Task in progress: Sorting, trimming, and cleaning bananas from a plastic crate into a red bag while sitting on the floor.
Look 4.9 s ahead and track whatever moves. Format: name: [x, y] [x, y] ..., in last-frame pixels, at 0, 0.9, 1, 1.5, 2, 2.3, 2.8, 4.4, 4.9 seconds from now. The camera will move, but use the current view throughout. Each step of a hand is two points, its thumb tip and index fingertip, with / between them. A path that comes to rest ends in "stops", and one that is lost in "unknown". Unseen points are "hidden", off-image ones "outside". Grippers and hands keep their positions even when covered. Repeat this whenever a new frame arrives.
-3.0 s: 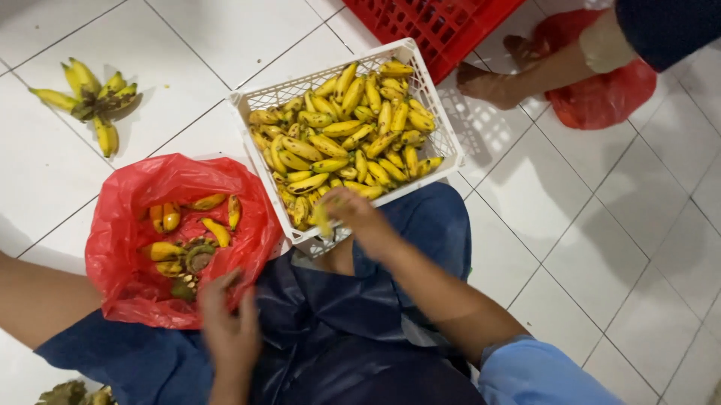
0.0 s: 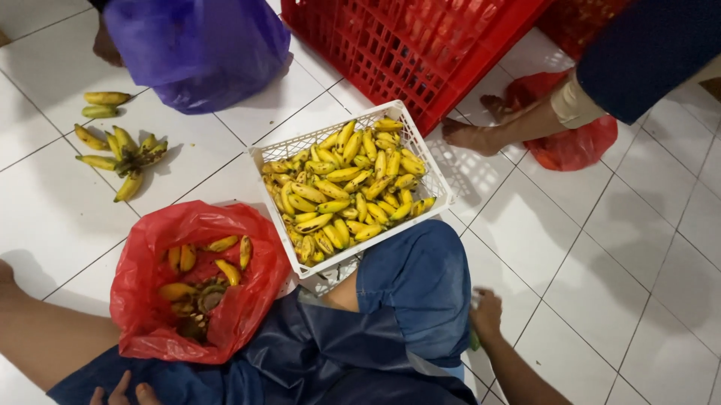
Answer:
right hand: [471, 298]/[475, 289] [343, 228]/[346, 229] [337, 205]/[339, 201] [328, 205]/[328, 186] [357, 178]/[358, 171] [355, 164]/[362, 156] [406, 153]/[411, 133] [438, 178]/[441, 165] [429, 173]/[438, 158]

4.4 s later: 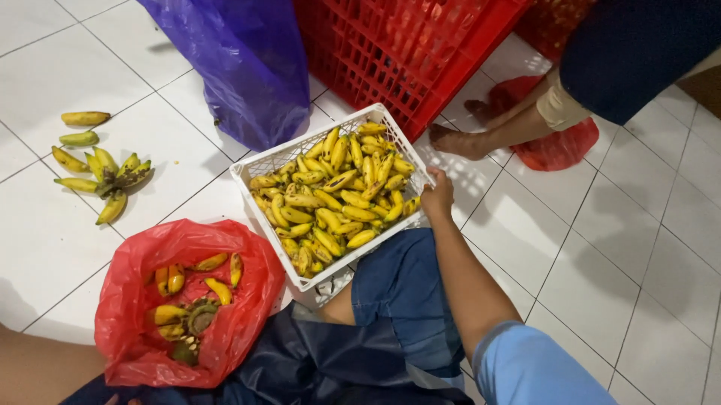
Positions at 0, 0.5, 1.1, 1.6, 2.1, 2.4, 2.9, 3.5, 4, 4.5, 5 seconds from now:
red plastic bag with banana scraps: [188, 301] [188, 301] [188, 301] [188, 301] [190, 297] [183, 288] [133, 312] [167, 319] [173, 319] [166, 322] [166, 322]
white plastic crate of bananas: [335, 195] [335, 190] [342, 191] [343, 181] stops
right hand: [427, 184]/[429, 171] [417, 179]/[425, 164] [408, 186]/[403, 184] [389, 191]/[385, 190] [245, 318]/[252, 312] [232, 258]/[251, 261] [234, 280]/[170, 229] [228, 323]/[190, 302] [164, 296]/[145, 287] outside outside

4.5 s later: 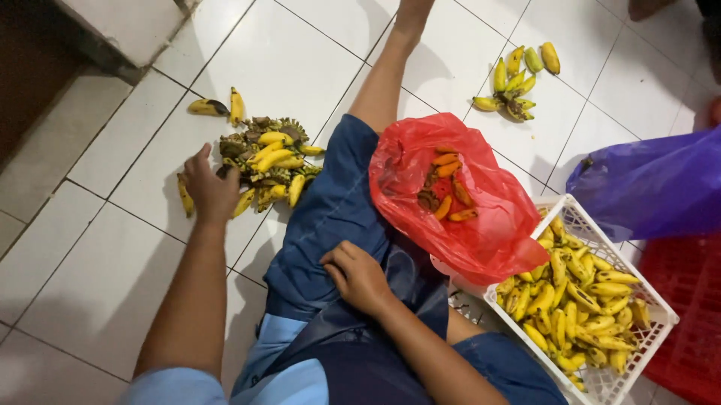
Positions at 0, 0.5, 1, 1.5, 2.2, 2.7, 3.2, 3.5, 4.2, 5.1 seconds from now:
red plastic bag with banana scraps: [453, 199] [453, 199] [453, 199] [453, 199] [453, 199] [453, 199] [444, 188] [442, 195] [436, 192] [452, 198]
heap of banana scraps and stems: [268, 164] [268, 164] [268, 163] [256, 178] [452, 200] [451, 201] [442, 197] stops
yellow banana with black marks: hidden hidden hidden hidden [284, 189] [284, 189] [284, 189] [284, 189] [275, 187] [439, 215]
split yellow banana: hidden hidden hidden hidden [276, 212] [276, 212] [276, 212] [276, 212] [269, 188] [443, 234]
left hand: [237, 175]/[211, 146] [240, 150]/[208, 147] [265, 149]/[232, 146] [257, 172]/[212, 154] [474, 205]/[440, 165] [479, 172]/[454, 158] [271, 185]/[265, 171] [273, 234]/[250, 183] [292, 195]/[272, 176] [431, 225]/[435, 212]
right hand: [325, 265]/[322, 264] [298, 186]/[312, 152] [269, 149]/[296, 137] [263, 169]/[278, 154] [480, 204]/[490, 189] [488, 173]/[489, 182] [440, 257]/[452, 234] [437, 272]/[430, 262] [411, 278]/[409, 262] [449, 285]/[450, 271]

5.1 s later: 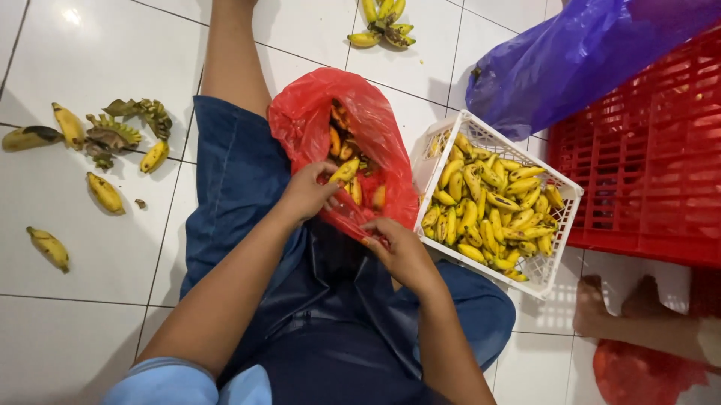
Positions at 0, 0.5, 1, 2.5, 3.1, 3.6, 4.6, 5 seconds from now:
half-blackened banana: [32, 138] [32, 138] [32, 138] [25, 136] [127, 216] [140, 212] stops
small yellow banana: [69, 125] [69, 125] [69, 125] [69, 125] [69, 125] [55, 113] [303, 151] [347, 167]
short yellow banana: [154, 156] [154, 156] [154, 156] [168, 179] [171, 182] [164, 178] [178, 185] [178, 185]
yellow banana with black marks: [344, 172] [350, 170] [349, 181] hidden hidden hidden [334, 144] [380, 164]
left hand: [338, 185]/[340, 170] [340, 182]/[345, 175] [290, 184]/[293, 169] [23, 140]/outside [115, 221]/[102, 215] [78, 120]/[47, 117] [311, 138]/[319, 127] [355, 168]/[352, 151]
right hand: [363, 240]/[361, 227] [364, 214]/[365, 201] [358, 180]/[348, 173] [164, 183]/[158, 169] [159, 191]/[158, 172] [169, 204]/[156, 188] [341, 148]/[328, 139] [387, 169]/[373, 156]

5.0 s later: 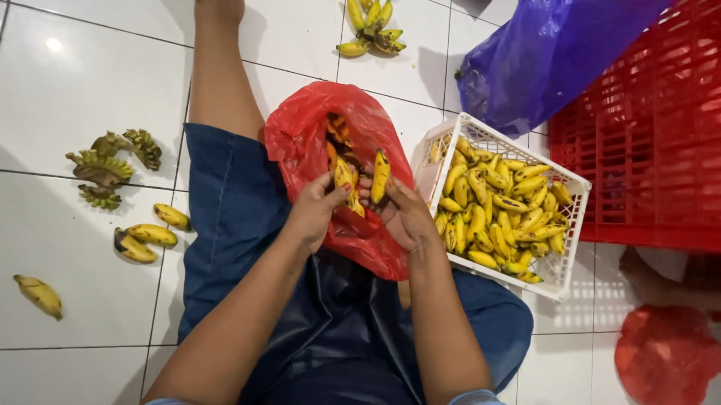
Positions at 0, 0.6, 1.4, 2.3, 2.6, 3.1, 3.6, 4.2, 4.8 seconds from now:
cluster of green banana stem crowns: [113, 164] [113, 164] [113, 164] [113, 164] [113, 164] [128, 152] [151, 177] [366, 169] [358, 183]
spotted banana with green tip: [39, 296] [39, 296] [39, 296] [40, 256] [95, 264] stops
half-blackened banana: [134, 246] [134, 246] [134, 246] [228, 178] [350, 166] hidden hidden hidden hidden
small yellow banana: [346, 183] [252, 186] [130, 283] stops
yellow banana with black marks: [380, 177] [286, 178] [143, 224] [146, 235] stops
left hand: [354, 184]/[349, 166] [255, 184]/[248, 163] [55, 282]/outside [48, 263]/[40, 262] [93, 246]/[59, 239] [118, 192]/[72, 130] [132, 189]/[132, 158] [357, 185]/[360, 150] [320, 244]/[315, 235]
right hand: [388, 182]/[372, 169] [291, 184]/[288, 158] [138, 245]/[129, 223] [207, 197]/[219, 177] [336, 182]/[346, 163] [153, 182]/[136, 140] [154, 190]/[137, 163] [359, 192]/[364, 161] [364, 241]/[370, 233]

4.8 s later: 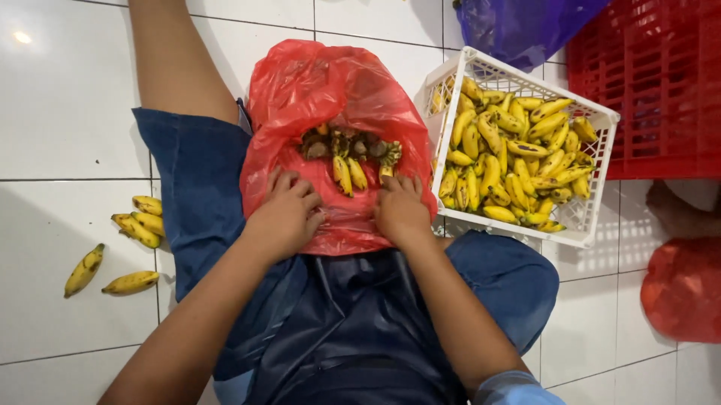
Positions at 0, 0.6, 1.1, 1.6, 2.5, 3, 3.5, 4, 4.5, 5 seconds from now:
red plastic bag with banana scraps: [336, 149] [337, 140] [337, 140] [337, 140] [337, 140] [324, 108] [320, 111] [332, 116] stops
bruised yellow banana: [341, 175] [345, 164] [339, 158] [342, 160] hidden hidden hidden hidden hidden hidden
blemished yellow banana: [357, 173] [373, 165] [381, 162] [383, 164] [349, 179] hidden hidden hidden hidden hidden
small yellow banana with dark spot: hidden hidden hidden hidden hidden hidden [317, 118] [317, 118] [319, 115] [309, 100]
left hand: [323, 218]/[317, 209] [349, 175]/[338, 161] [333, 155]/[345, 142] [336, 159]/[345, 143] [326, 152]/[321, 120] [272, 72]/[286, 46] [315, 136]/[310, 109] [309, 129]/[301, 107] [311, 104]/[319, 108] [324, 104]/[311, 95]
right hand: [372, 209]/[377, 200] [377, 176]/[377, 163] [389, 175]/[381, 155] [390, 168]/[381, 151] [353, 189]/[354, 168] [391, 74]/[390, 55] [342, 127]/[346, 96] [335, 124]/[353, 98] [343, 138]/[351, 105] [380, 95]/[376, 86]

